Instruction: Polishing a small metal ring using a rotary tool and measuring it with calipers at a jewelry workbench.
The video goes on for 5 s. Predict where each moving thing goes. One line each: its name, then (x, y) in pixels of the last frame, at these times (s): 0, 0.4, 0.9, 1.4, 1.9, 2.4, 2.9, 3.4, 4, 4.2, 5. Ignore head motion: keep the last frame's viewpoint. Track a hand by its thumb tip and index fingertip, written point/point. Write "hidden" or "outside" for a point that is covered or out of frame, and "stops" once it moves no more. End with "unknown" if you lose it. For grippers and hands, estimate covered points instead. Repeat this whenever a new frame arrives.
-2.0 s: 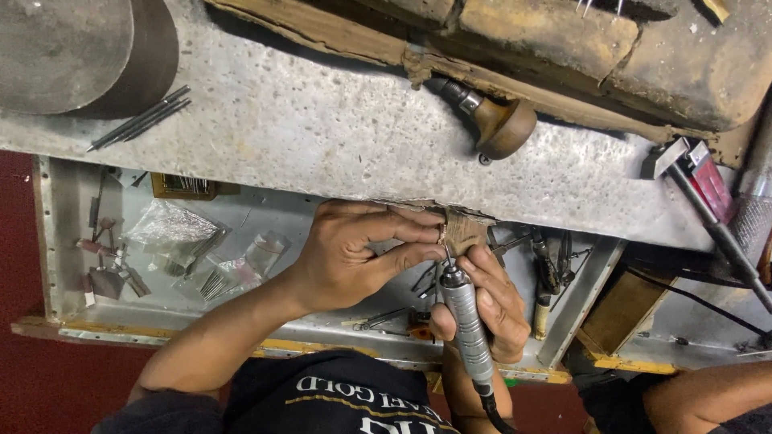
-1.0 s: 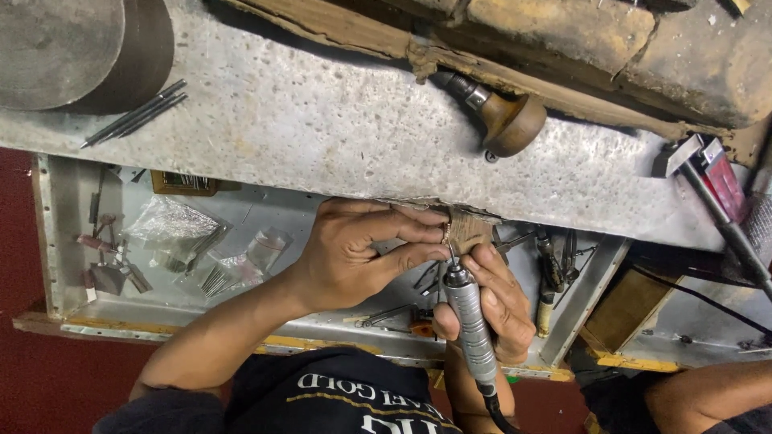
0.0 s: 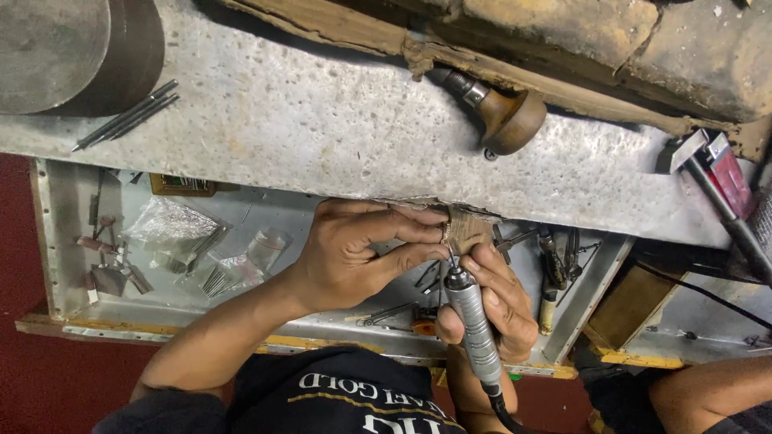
silver rotary tool handpiece: (473, 323) (473, 323) (475, 326) (476, 326) (483, 329) (521, 343) (517, 340) (512, 337) (512, 337) (509, 339) (501, 336)
left hand: (444, 255)/(439, 238) (444, 256)/(438, 240) (442, 255)/(440, 240) (443, 255)/(439, 240) (445, 255)/(440, 241) (435, 240)/(428, 232) (440, 227)/(435, 222) (435, 226)/(436, 220) (425, 236)/(430, 221) (428, 234)/(432, 221) (428, 235)/(435, 226)
right hand: (444, 323)/(491, 301) (444, 326)/(491, 301) (449, 329)/(491, 297) (450, 326)/(491, 301) (458, 330)/(497, 299) (478, 329)/(498, 296) (477, 323)/(483, 291) (467, 321)/(482, 290) (467, 324)/(495, 295) (471, 324)/(505, 298) (462, 326)/(492, 289)

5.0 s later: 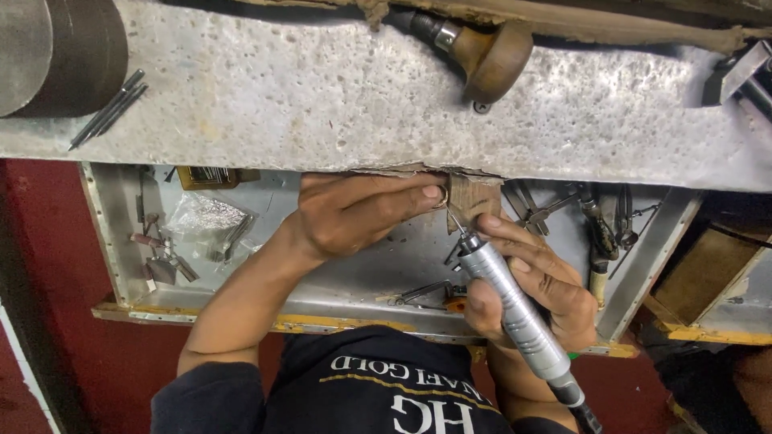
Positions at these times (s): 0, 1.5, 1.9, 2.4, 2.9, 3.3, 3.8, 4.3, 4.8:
small gold ring: (439, 197) (441, 196) (442, 196) (441, 197) (440, 198) (493, 317) (522, 380) (495, 380) (489, 382)
silver rotary tool handpiece: (516, 307) (516, 310) (517, 310) (516, 310) (526, 311) (556, 331) (578, 358) (525, 285) (570, 257)
left hand: (431, 204)/(432, 192) (425, 202)/(435, 194) (428, 202)/(433, 191) (429, 204)/(430, 188) (427, 210)/(425, 188) (493, 346)/(493, 316) (519, 402)/(511, 383) (496, 378)/(467, 375) (494, 384)/(457, 364)
right hand: (475, 298)/(503, 257) (476, 298)/(502, 258) (476, 300)/(508, 257) (477, 298)/(504, 258) (511, 284)/(513, 259) (489, 346)/(573, 336) (536, 376)/(638, 432) (526, 289)/(518, 272) (586, 276)/(561, 253)

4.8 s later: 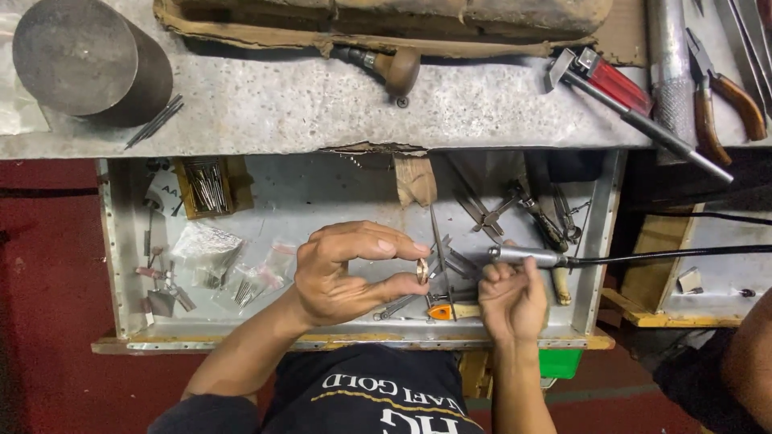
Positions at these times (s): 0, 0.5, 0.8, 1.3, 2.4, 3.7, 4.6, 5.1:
small gold ring: (421, 271) (407, 259) (401, 255) (402, 245) (385, 205) (401, 212) (411, 212) (413, 213)
silver rotary tool handpiece: (527, 256) (541, 212) (534, 212) (509, 242) stops
thin steel hand file: (439, 251) (439, 251) (439, 251) (439, 251) (442, 247) (425, 237) (420, 243) (417, 238)
left hand: (430, 283)/(392, 249) (408, 271)/(382, 241) (403, 267)/(376, 241) (403, 257)/(378, 235) (382, 201)/(386, 196) (392, 221)/(393, 211) (402, 215)/(406, 219) (406, 217)/(405, 216)
right hand: (534, 259)/(511, 244) (552, 216)/(532, 219) (547, 221)/(527, 223) (513, 263)/(503, 245) (451, 269)/(452, 264) (430, 267)/(434, 250) (431, 278)/(431, 264) (431, 271)/(429, 258)

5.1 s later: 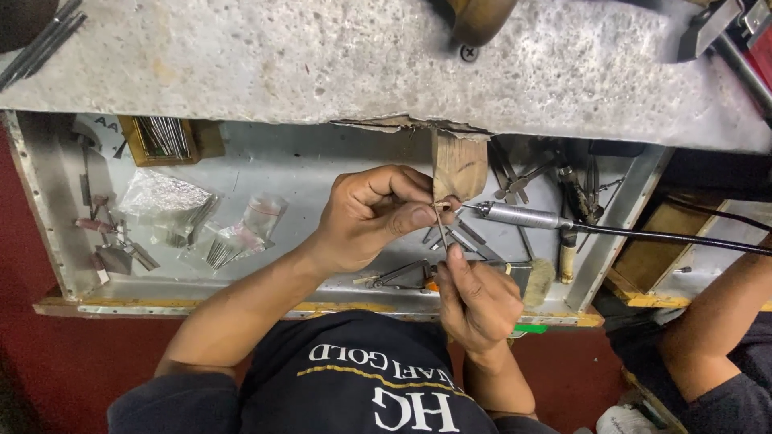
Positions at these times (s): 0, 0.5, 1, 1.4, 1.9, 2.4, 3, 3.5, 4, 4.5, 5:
thin steel hand file: (443, 236) (445, 233) (448, 234) (446, 233) (446, 233) (447, 236) (463, 246) (448, 249) (446, 247) stops
left hand: (436, 216)/(433, 210) (438, 214)/(433, 209) (442, 214)/(437, 208) (440, 212)/(437, 207) (434, 219)/(432, 208) (435, 217)/(430, 209) (442, 200)/(453, 193) (442, 226)/(437, 209) (443, 235)/(438, 207) (439, 221)/(437, 211) (438, 218)/(439, 210)

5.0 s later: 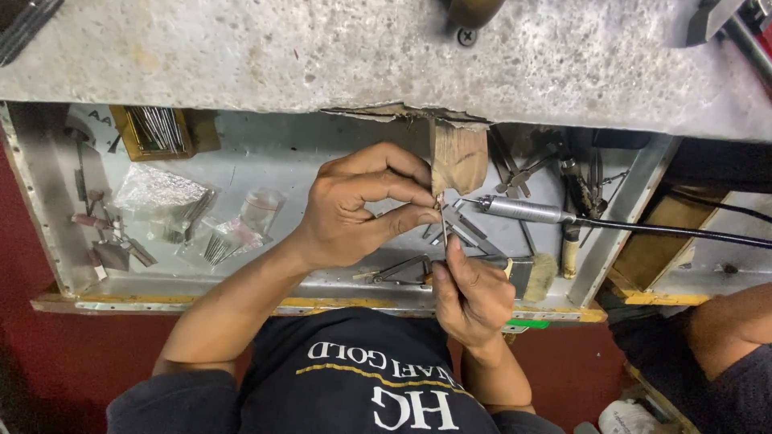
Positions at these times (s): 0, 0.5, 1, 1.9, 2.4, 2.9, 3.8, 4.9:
left hand: (436, 210)/(437, 202) (439, 201)/(445, 188) (445, 203)/(445, 188) (441, 210)/(440, 193) (439, 203)/(446, 184) (437, 217)/(439, 201) stops

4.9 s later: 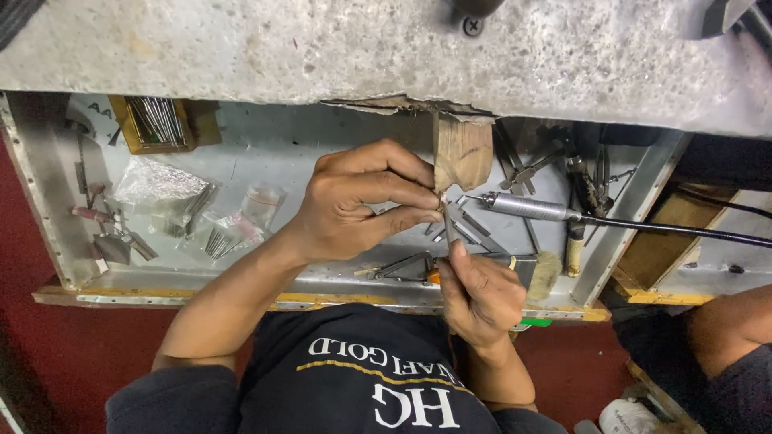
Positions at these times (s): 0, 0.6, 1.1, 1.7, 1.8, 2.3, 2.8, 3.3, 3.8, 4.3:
thin steel hand file: (450, 231) (451, 235) (450, 234) (452, 236) (453, 238) (453, 234) (454, 231) (454, 233) (454, 237) (494, 252)
right hand: (443, 259)/(449, 246) (447, 264)/(454, 250) (450, 265)/(453, 251) (447, 267)/(464, 254) (448, 268)/(465, 256) (448, 271)/(464, 256) (449, 270)/(467, 251) (448, 269)/(465, 255) (448, 274)/(463, 259) (477, 279)/(508, 260)

